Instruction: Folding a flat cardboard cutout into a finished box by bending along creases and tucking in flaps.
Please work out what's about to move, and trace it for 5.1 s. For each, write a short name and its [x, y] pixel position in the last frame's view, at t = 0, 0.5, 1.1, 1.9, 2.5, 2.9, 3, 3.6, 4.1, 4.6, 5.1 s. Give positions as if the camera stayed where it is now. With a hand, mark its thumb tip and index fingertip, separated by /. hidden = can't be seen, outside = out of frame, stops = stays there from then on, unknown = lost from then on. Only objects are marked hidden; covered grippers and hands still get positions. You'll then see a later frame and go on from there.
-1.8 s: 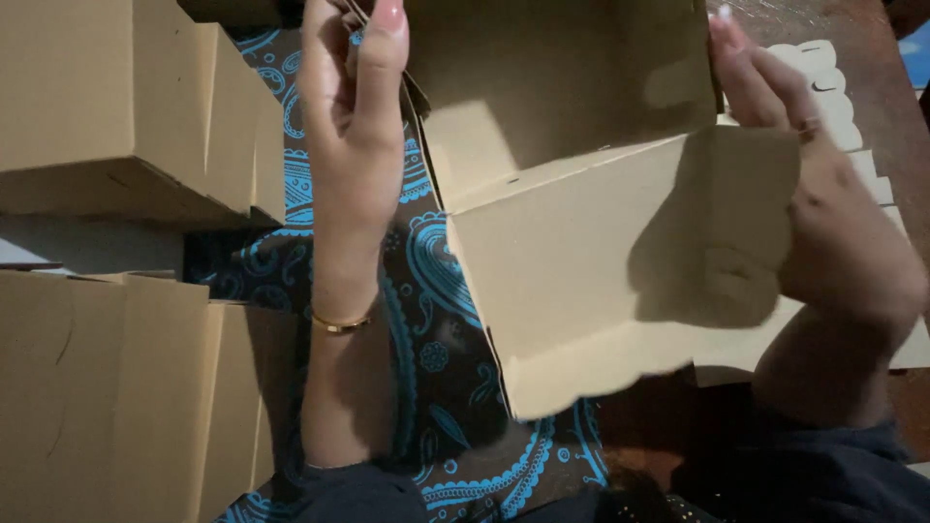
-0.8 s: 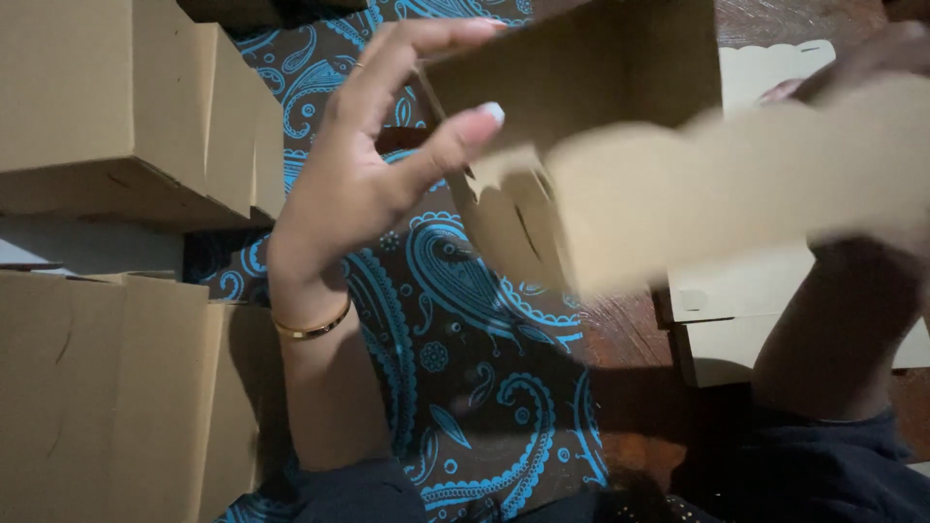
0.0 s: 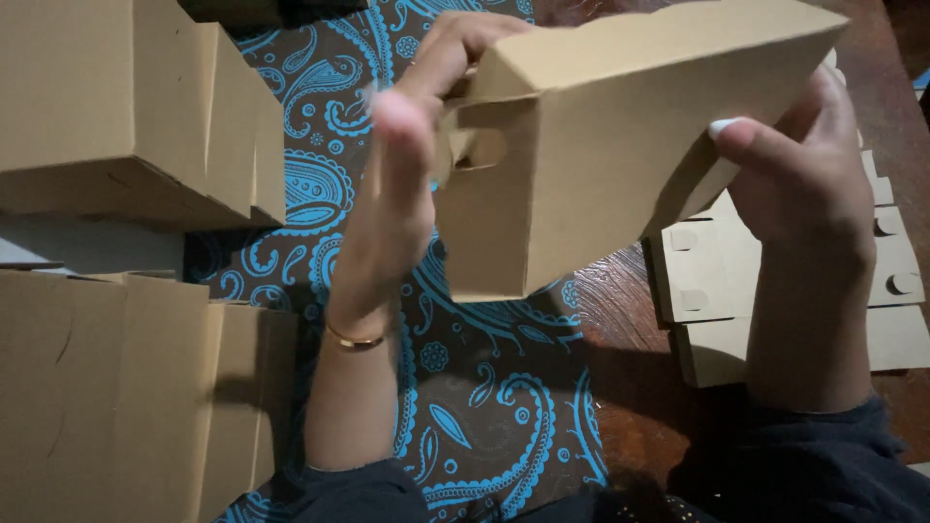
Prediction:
brown cardboard box with scalloped lid: [618, 145] [625, 167] [676, 138] [692, 109] [582, 128] [590, 119] [590, 142] [560, 189] [552, 204] [559, 204] [580, 186]
left hand: [377, 118]/[548, 68] [579, 172]/[533, 89] [541, 88]/[542, 53] [679, 231]/[586, 20] [534, 181]/[650, 70] [620, 148]/[655, 123] [548, 206]/[625, 141] [585, 149]/[559, 159] [575, 164]/[562, 181] [586, 183]/[569, 181] [614, 216]/[583, 186]
right hand: [722, 133]/[730, 50] [812, 92]/[738, 54] [869, 53]/outside [878, 26]/[816, 6] [643, 225]/[684, 123] [639, 197]/[687, 141] [638, 206]/[672, 148] [601, 173]/[614, 185] [603, 158]/[617, 172] [611, 178]/[615, 179] [610, 198]/[618, 183]

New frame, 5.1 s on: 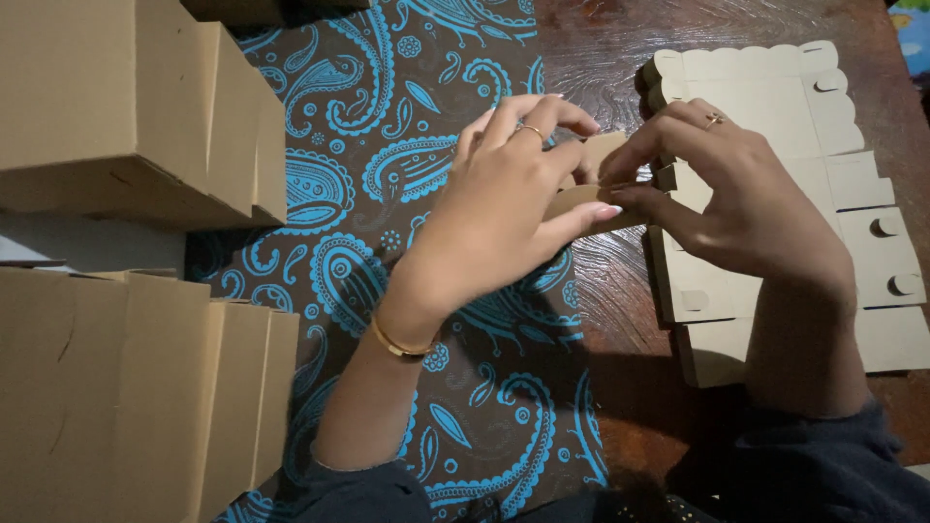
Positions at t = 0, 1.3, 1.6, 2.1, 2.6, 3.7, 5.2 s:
brown cardboard box with scalloped lid: [581, 186] [595, 186] [584, 174] [661, 80] [501, 65] [68, 84] [61, 76]
left hand: [615, 216]/[584, 186] [593, 188]/[580, 147] [574, 246]/[583, 103] [633, 238]/[593, 16] [577, 165]/[475, 68] [39, 58]/outside [583, 324]/[558, 245]
right hand: [611, 198]/[619, 182] [624, 245]/[596, 173] [617, 224]/[609, 148] [822, 27]/outside [899, 15]/[771, 17] [820, 45]/[748, 30] [732, 351]/[714, 292]

